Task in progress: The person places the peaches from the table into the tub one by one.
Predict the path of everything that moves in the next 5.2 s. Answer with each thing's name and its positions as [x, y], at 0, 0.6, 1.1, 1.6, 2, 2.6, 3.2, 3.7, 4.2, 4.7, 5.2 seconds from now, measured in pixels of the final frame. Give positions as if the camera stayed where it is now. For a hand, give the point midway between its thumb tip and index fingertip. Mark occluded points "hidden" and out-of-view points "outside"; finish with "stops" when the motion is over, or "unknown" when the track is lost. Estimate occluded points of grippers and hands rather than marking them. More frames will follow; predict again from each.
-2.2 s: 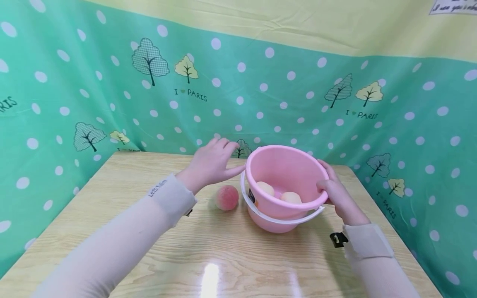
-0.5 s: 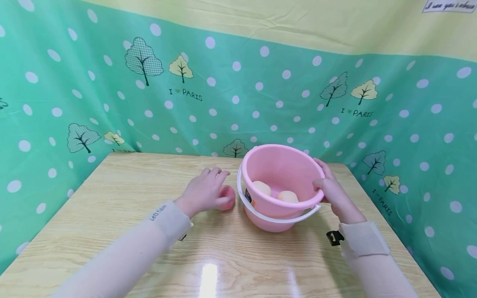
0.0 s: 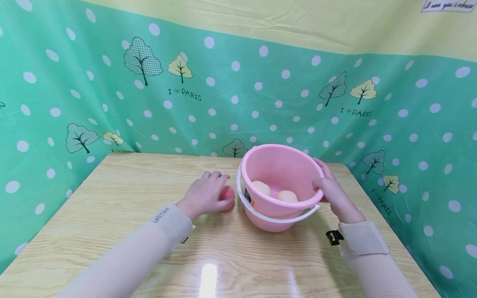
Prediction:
left hand: [227, 190] [228, 192] [230, 194] [232, 196] [232, 197] [231, 200] [230, 200] [230, 199] [230, 200] [229, 200] [226, 197]

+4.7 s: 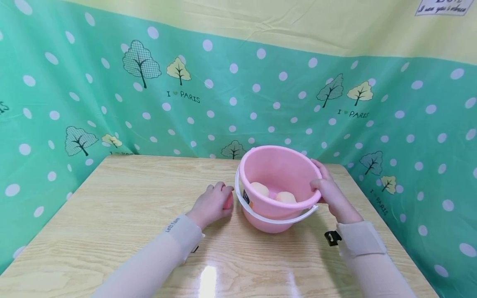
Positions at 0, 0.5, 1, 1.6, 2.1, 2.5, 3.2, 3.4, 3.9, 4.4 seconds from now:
pink and cream peach: [224, 199] [221, 197] [221, 194] [220, 189] [221, 186] [219, 183] [218, 180] [218, 177] [220, 170] [226, 165]
left hand: [228, 201] [225, 198] [226, 196] [225, 192] [225, 189] [224, 186] [223, 181] [221, 177] [223, 170] [230, 165]

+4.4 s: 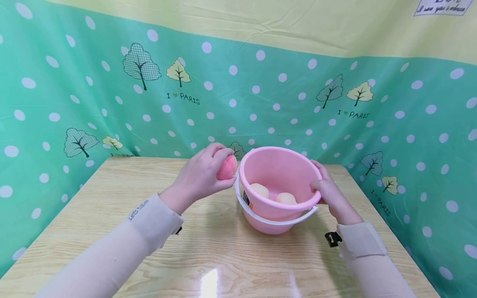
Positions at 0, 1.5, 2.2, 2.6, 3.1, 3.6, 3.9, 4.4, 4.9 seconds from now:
pink and cream peach: [225, 166] [240, 164] [251, 165] [256, 165] [260, 167] [266, 169] [269, 170] [272, 169] [275, 167]
left hand: [229, 166] [247, 164] [255, 165] [261, 166] [264, 167] [270, 170] [273, 171] [277, 170] [280, 169]

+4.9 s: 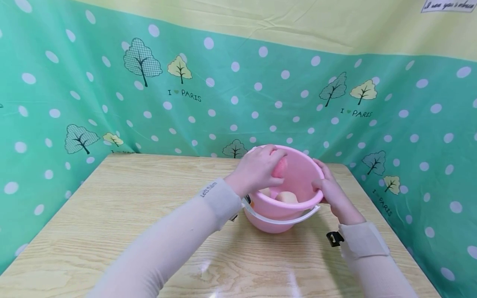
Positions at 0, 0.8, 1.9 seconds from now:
pink and cream peach: [277, 166] [286, 170] [288, 172]
left hand: [283, 168] [292, 173] [295, 173]

